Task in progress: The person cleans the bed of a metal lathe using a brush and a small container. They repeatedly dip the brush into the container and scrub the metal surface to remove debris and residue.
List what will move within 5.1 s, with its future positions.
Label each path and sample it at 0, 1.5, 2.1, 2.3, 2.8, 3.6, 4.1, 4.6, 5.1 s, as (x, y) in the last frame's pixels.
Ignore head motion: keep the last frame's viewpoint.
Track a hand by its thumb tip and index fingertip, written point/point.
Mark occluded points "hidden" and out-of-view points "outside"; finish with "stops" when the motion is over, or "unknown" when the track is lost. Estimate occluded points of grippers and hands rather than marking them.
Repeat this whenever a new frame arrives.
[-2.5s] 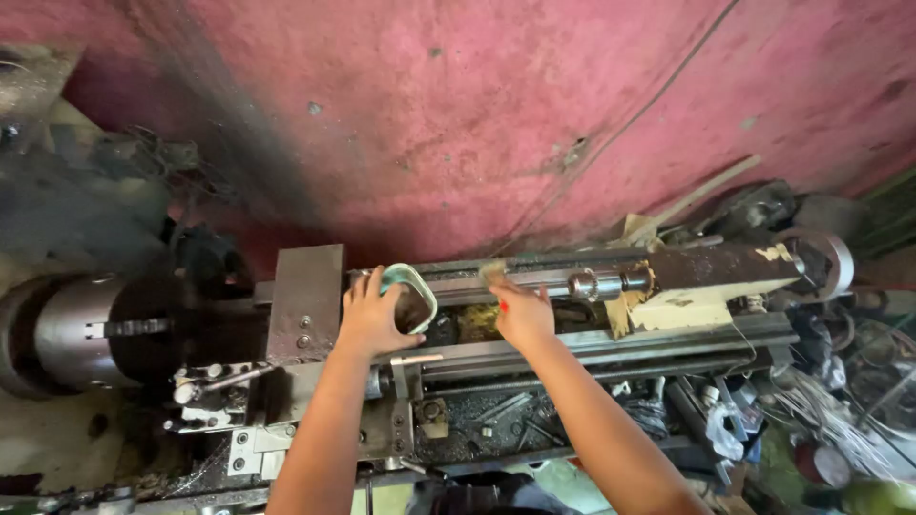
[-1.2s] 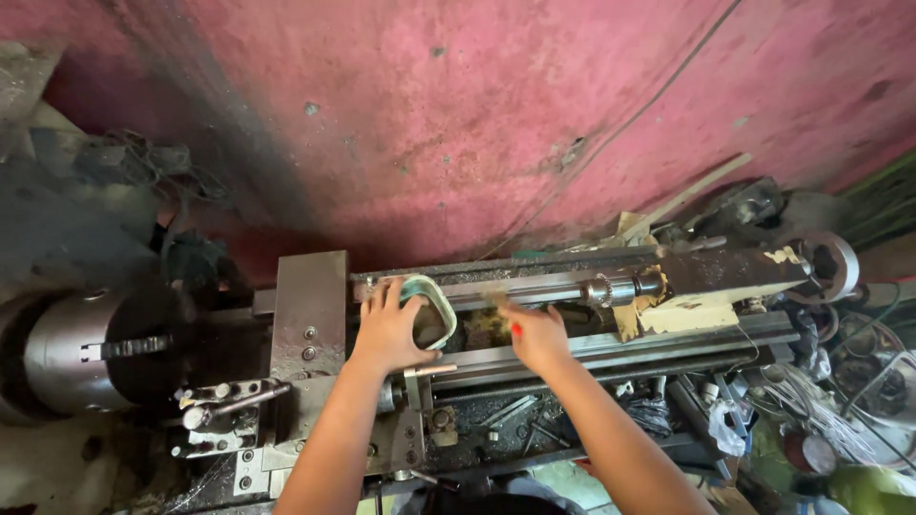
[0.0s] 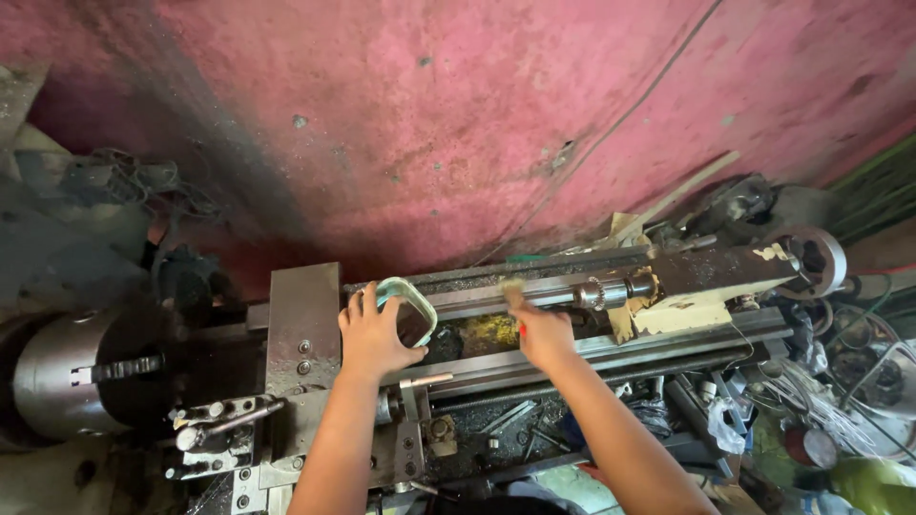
small pale green plastic container: (406, 312) (405, 307) (377, 302) (375, 305) (373, 303) (381, 304) stops
small paintbrush with red-tipped handle: (517, 306) (481, 306) (440, 313) (438, 321) (437, 295) (445, 305) (457, 302) (459, 292) (443, 294)
left hand: (422, 355)/(399, 303) (424, 349)/(397, 303) (402, 337)/(369, 300) (398, 339)/(367, 301) (400, 337)/(363, 300) (406, 341)/(372, 302) stops
right hand: (524, 333)/(508, 315) (496, 329)/(473, 312) (453, 330)/(430, 318) (455, 335)/(437, 324) (451, 314)/(434, 298) (447, 313)/(440, 300) (459, 306)/(457, 296) (468, 293)/(464, 287) (446, 293)/(444, 287)

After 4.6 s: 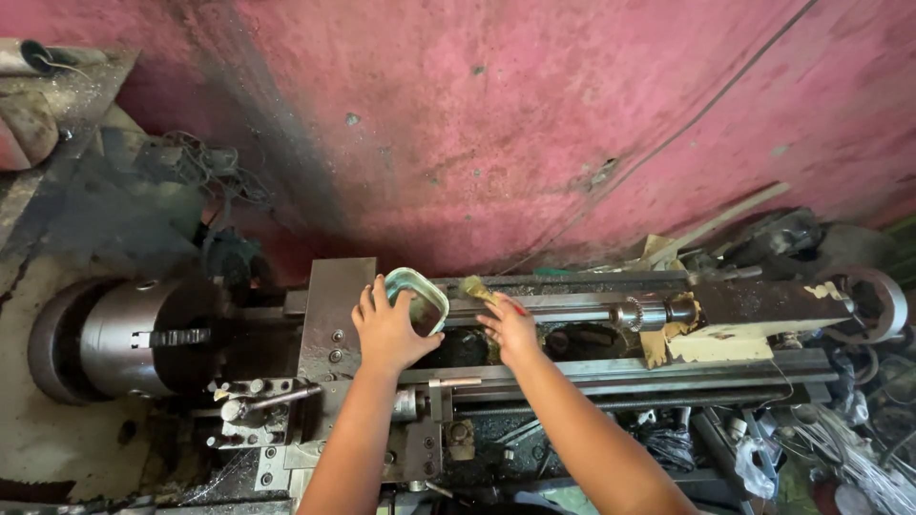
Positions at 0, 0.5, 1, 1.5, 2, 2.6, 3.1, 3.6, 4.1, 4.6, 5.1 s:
small pale green plastic container: (418, 302) (421, 304) (356, 295) (346, 303) (367, 305) (371, 306) (374, 307) (375, 308) (376, 307) (350, 306) (359, 306)
small paintbrush with red-tipped handle: (491, 298) (475, 298) (453, 317) (423, 321) (439, 290) (455, 280) (455, 284) (445, 291) (454, 302) (446, 300) (427, 291)
left hand: (439, 339)/(410, 299) (438, 342)/(413, 300) (386, 328)/(347, 291) (378, 331)/(337, 300) (396, 339)/(359, 304) (398, 339)/(362, 304) (401, 341)/(365, 309) (403, 343)/(367, 308) (404, 343)/(370, 306) (385, 327)/(341, 307) (390, 331)/(351, 306)
right hand: (499, 300)/(496, 293) (479, 297)/(476, 291) (455, 326)/(449, 316) (425, 326)/(420, 321) (440, 287)/(434, 290) (459, 271)/(456, 273) (457, 277)/(452, 279) (448, 299)/(444, 286) (447, 306)/(454, 299) (432, 304)/(435, 298) (425, 295)/(426, 288)

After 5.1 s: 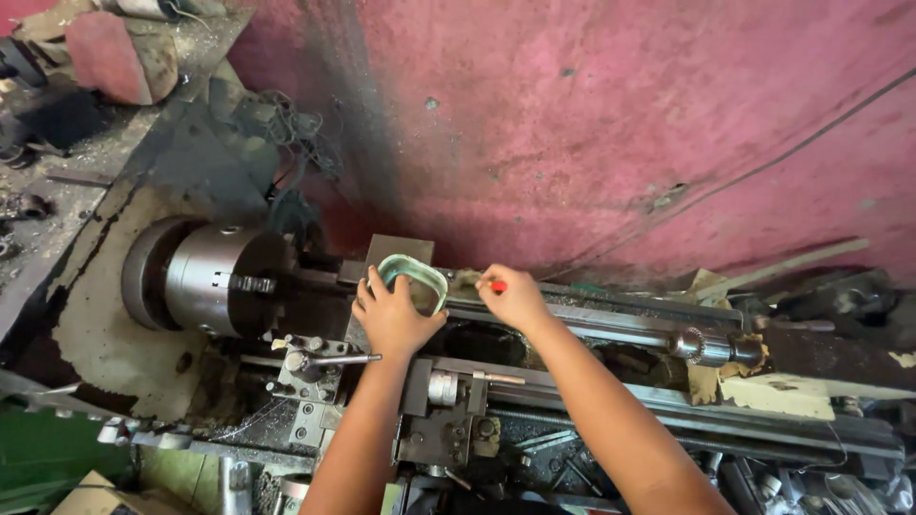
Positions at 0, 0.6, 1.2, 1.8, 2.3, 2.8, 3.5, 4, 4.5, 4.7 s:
small pale green plastic container: (414, 286) (420, 286) (422, 286) (407, 285) (422, 286) (427, 288) (433, 296) (451, 295) (466, 299) (473, 300)
small paintbrush with red-tipped handle: (481, 283) (508, 291) (512, 297) (460, 313) (496, 318) (524, 339) (516, 346) (516, 345) (582, 349) (583, 349)
left hand: (439, 316)/(406, 285) (444, 321)/(412, 285) (446, 321)/(415, 287) (435, 310)/(403, 285) (444, 321)/(414, 286) (448, 325)/(420, 289) (451, 332)/(426, 295) (469, 335)/(446, 294) (482, 340)/(460, 298) (491, 339)/(466, 299)
right hand: (478, 287)/(480, 280) (498, 293)/(500, 291) (508, 299)/(510, 296) (459, 324)/(451, 309) (495, 331)/(490, 318) (528, 354)/(521, 340) (515, 364)/(512, 345) (512, 359)/(511, 344) (577, 357)/(579, 348) (576, 351)/(579, 348)

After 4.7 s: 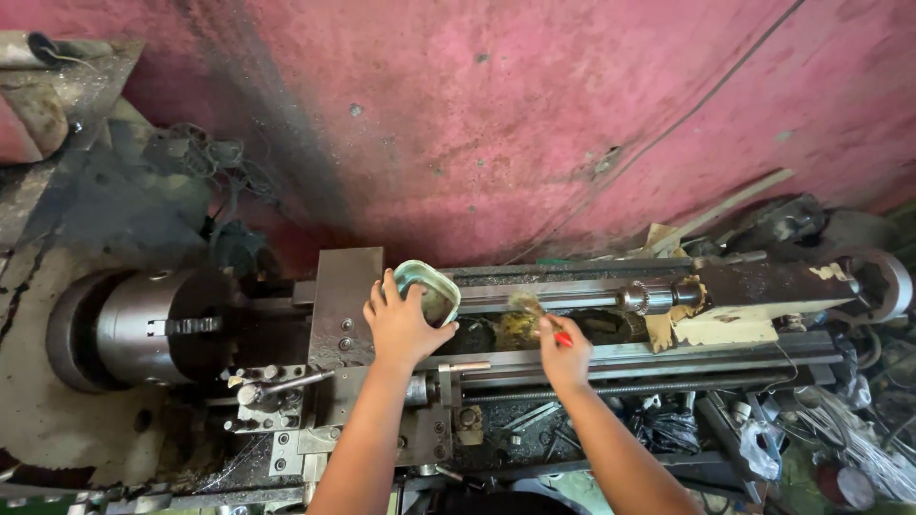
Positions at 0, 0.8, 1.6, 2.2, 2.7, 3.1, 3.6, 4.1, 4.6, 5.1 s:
small paintbrush with red-tipped handle: (544, 320) (518, 337) (492, 291) (482, 283) (522, 272) (559, 270) (510, 271) (497, 279) (518, 262) (528, 278)
right hand: (537, 324)/(540, 321) (510, 340)/(515, 338) (480, 300)/(481, 292) (479, 289)/(477, 283) (521, 273)/(524, 266) (552, 272)/(558, 276) (511, 271)/(511, 266) (488, 284)/(489, 278) (517, 271)/(514, 265) (526, 281)/(531, 276)

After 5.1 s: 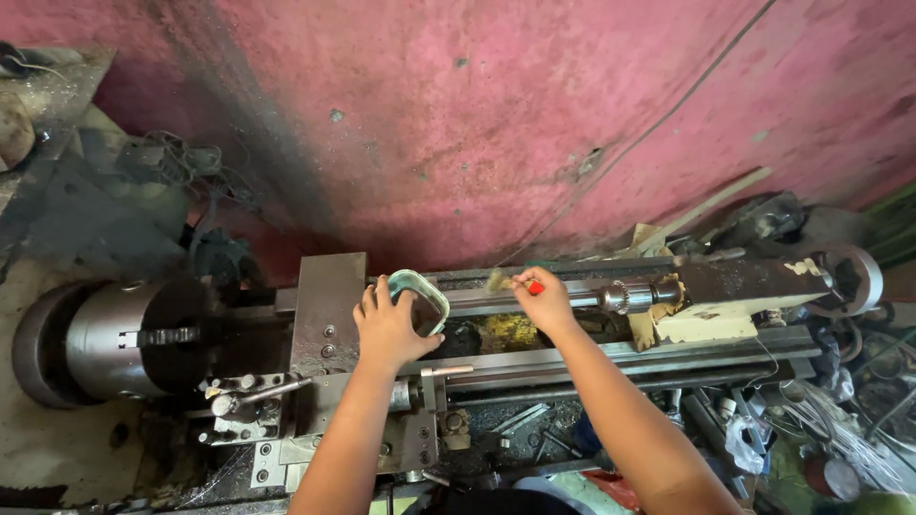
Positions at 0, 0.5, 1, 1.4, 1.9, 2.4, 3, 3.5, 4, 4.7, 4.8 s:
small paintbrush with red-tipped handle: (514, 283) (484, 294) (485, 313) (498, 315) (497, 319) (512, 292) (527, 274) (480, 288) (484, 289) (500, 284) (502, 286)
right hand: (512, 286)/(517, 280) (478, 310)/(477, 296) (481, 329)/(480, 318) (497, 336)/(492, 320) (494, 333)/(489, 321) (515, 287)/(519, 285) (535, 263)/(534, 267) (479, 280)/(481, 281) (491, 279)/(491, 281) (507, 280)/(511, 280) (508, 281)/(510, 280)

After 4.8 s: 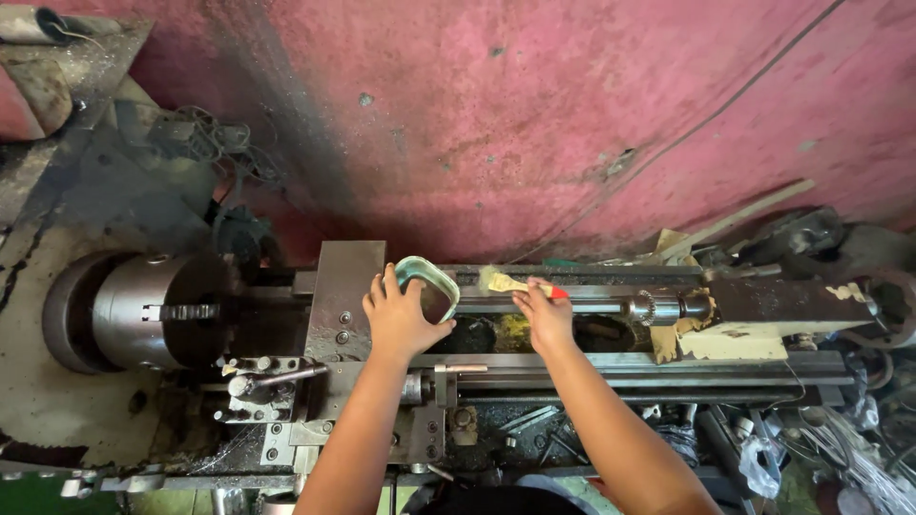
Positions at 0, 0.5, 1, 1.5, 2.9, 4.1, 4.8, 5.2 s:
small pale green plastic container: (426, 290) (413, 282) (420, 287) (425, 289) (448, 295) (482, 293) stops
small paintbrush with red-tipped handle: (521, 286) (475, 316) (491, 317) (491, 323) (535, 314) (574, 328) (595, 329) (550, 324)
left hand: (450, 327)/(420, 289) (442, 311)/(407, 282) (443, 320)/(413, 286) (448, 325)/(419, 288) (464, 338)/(442, 293) (496, 334)/(477, 291) stops
right hand: (528, 282)/(530, 281) (469, 317)/(470, 312) (494, 318)/(496, 312) (495, 323)/(494, 317) (544, 306)/(545, 310) (565, 343)/(563, 330) (585, 341)/(588, 330) (545, 343)/(542, 324)

